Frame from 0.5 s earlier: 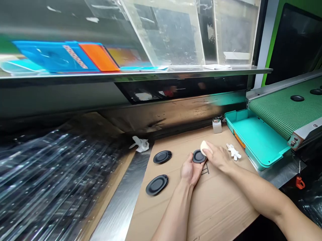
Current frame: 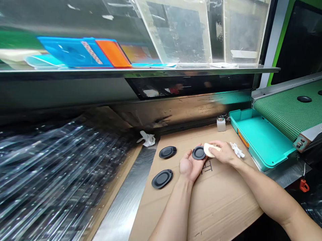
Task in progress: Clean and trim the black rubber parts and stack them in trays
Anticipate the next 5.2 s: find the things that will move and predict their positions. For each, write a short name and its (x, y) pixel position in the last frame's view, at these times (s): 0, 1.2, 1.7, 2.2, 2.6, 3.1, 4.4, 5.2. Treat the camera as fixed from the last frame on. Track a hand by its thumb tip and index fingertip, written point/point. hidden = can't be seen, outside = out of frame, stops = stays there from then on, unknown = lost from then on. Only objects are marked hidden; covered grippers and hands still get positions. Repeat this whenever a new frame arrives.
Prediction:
black round rubber part: (199, 153) (196, 148) (193, 149) (200, 151) (208, 157) (207, 156) (198, 153) (198, 152)
cream half-round sponge: (210, 149) (217, 154) (217, 154) (217, 154) (217, 154) (217, 154) (217, 154) (208, 150)
small white wiping cloth: (237, 151) hidden hidden hidden (209, 148) (213, 149) (233, 161) (243, 153)
left hand: (192, 150)/(200, 144) (187, 146)/(197, 142) (184, 147)/(199, 143) (193, 146)/(205, 146) (206, 146)/(213, 153) (203, 146)/(213, 151) (188, 144)/(203, 147) (193, 144)/(199, 145)
right hand: (210, 148)/(208, 143) (220, 141)/(220, 143) (219, 143)/(222, 148) unknown

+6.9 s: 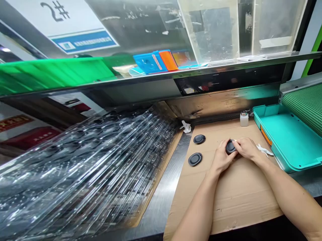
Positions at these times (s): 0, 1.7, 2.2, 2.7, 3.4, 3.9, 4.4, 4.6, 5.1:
black round rubber part: (231, 147) hidden hidden hidden (195, 166) stops
black round rubber part: outside outside outside (319, 100) (234, 147) (226, 144) (229, 146) (231, 147) (231, 148)
cream half-round sponge: hidden (245, 148) (242, 151) (241, 155) (241, 165) stops
right hand: (233, 142)/(236, 148) (234, 154)/(234, 148) (226, 156)/(230, 151) unknown

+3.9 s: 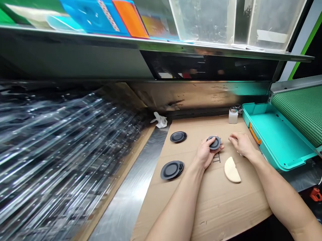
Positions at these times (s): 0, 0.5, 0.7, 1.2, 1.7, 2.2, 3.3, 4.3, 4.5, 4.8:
black round rubber part: (214, 143) (217, 145) (218, 147) (218, 148) (219, 147) (212, 142) (216, 148) (215, 143) (216, 144) (219, 143)
small white wiping cloth: (240, 153) (240, 153) (240, 153) (240, 153) (240, 153) (240, 153) (222, 146) (222, 140) (221, 141) (223, 139)
left hand: (216, 137)/(217, 137) (216, 135)/(217, 142) (217, 136)/(218, 143) (217, 137)/(218, 144) (218, 137)/(219, 144) (210, 135)/(215, 136) (210, 133)/(218, 146) (205, 135)/(218, 135) (210, 135)/(222, 135) (211, 136)/(220, 137)
right hand: (230, 138)/(230, 140) (219, 145)/(221, 148) (221, 144)/(221, 148) (220, 143)/(221, 144) (220, 144)/(221, 146) (228, 134)/(228, 136) (219, 144)/(217, 145) (220, 139)/(221, 138) (218, 141)/(215, 143) (220, 142)/(219, 144)

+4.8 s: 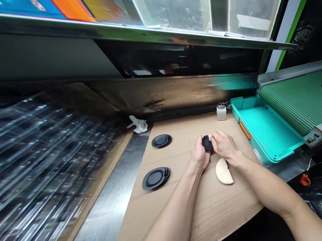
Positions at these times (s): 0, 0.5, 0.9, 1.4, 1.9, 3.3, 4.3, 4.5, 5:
black round rubber part: (207, 143) (192, 141) (194, 141) (208, 145) (207, 140) (201, 139) (203, 142) stops
small white wiping cloth: (212, 137) (223, 138) (220, 138) (207, 136) (224, 102) (202, 138) (203, 136) (205, 134) hidden
left hand: (199, 136)/(208, 135) (183, 139)/(195, 133) (185, 136)/(196, 132) (203, 134)/(212, 135) (200, 133)/(210, 133) (197, 134)/(208, 130) (201, 136)/(206, 135) (202, 135)/(208, 134) (199, 137)/(207, 135)
right hand: (209, 141)/(208, 143) (223, 137)/(223, 140) (218, 141)/(218, 141) (210, 139)/(208, 138) (224, 106)/(223, 104) (203, 142)/(202, 142) (205, 138)/(205, 141) (207, 136)/(207, 138) (205, 141)/(204, 142)

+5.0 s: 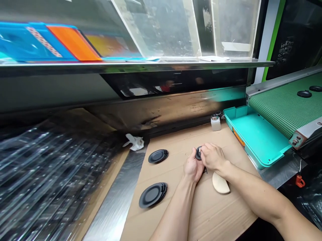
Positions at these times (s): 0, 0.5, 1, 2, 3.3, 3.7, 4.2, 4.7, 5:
black round rubber part: (199, 153) (201, 153) (186, 153) (196, 152) (195, 150) (196, 151) (198, 152) (199, 151) (203, 153)
cream half-round sponge: (220, 183) (220, 183) (220, 183) (197, 154) (200, 148) (202, 154) (204, 152) (203, 146) (204, 143)
left hand: (195, 148)/(202, 146) (196, 148)/(203, 146) (175, 152)/(183, 143) (193, 149)/(202, 143) (191, 148)/(199, 141) (190, 147)/(197, 140) (194, 147)/(201, 142) (193, 148)/(201, 141) (197, 148)/(206, 142)
right hand: (201, 152)/(200, 153) (203, 153)/(202, 152) (211, 157)/(217, 151) (198, 153)/(196, 147) (197, 154)/(197, 147) (203, 152)/(203, 148) (202, 152)/(201, 150) (204, 147)/(205, 141) (203, 146)/(203, 140)

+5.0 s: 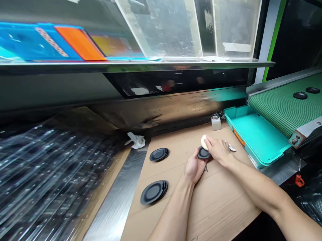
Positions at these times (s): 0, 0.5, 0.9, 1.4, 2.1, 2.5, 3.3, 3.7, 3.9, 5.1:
black round rubber part: (203, 153) (182, 152) (184, 149) (186, 147) (193, 150) (201, 159) (203, 161) stops
cream half-round sponge: (205, 142) (206, 155) (205, 155) (205, 155) (204, 161) (216, 173) stops
left hand: (198, 147)/(207, 142) (171, 151)/(183, 143) (176, 149)/(185, 139) (174, 144)/(189, 138) (187, 143)/(192, 141) (195, 144)/(207, 153) (201, 151)/(209, 159) (203, 150)/(210, 159) (203, 151)/(209, 162) (201, 153)/(210, 158)
right hand: (203, 146)/(204, 140) (205, 151)/(207, 149) (205, 153)/(209, 153) (205, 152)/(209, 153) (203, 156)/(207, 158) (215, 145)/(215, 147) (206, 154)/(207, 158) (207, 154)/(209, 158) (207, 154)/(208, 157) (204, 153)/(205, 156)

